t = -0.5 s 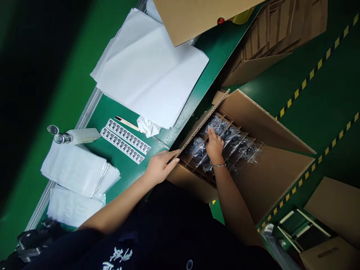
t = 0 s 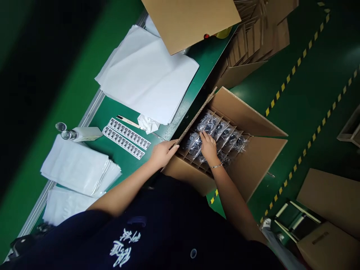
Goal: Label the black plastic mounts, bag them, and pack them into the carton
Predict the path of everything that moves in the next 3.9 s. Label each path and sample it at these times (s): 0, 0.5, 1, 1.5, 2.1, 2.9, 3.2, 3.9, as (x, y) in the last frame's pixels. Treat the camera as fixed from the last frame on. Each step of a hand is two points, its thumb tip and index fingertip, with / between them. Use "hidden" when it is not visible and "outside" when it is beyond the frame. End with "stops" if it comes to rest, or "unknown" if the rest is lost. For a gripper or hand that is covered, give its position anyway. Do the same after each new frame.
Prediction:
open cardboard carton with dividers: (217, 143) (216, 152) (218, 155) (220, 154) (221, 153) (221, 148) stops
left hand: (177, 146)/(178, 143) (177, 145)/(176, 148) (178, 145)/(175, 150) stops
right hand: (204, 144)/(200, 135) (195, 165)/(195, 154) (197, 164)/(200, 151) (207, 172)/(214, 161) (213, 174)/(223, 168) (220, 147)/(224, 145) unknown

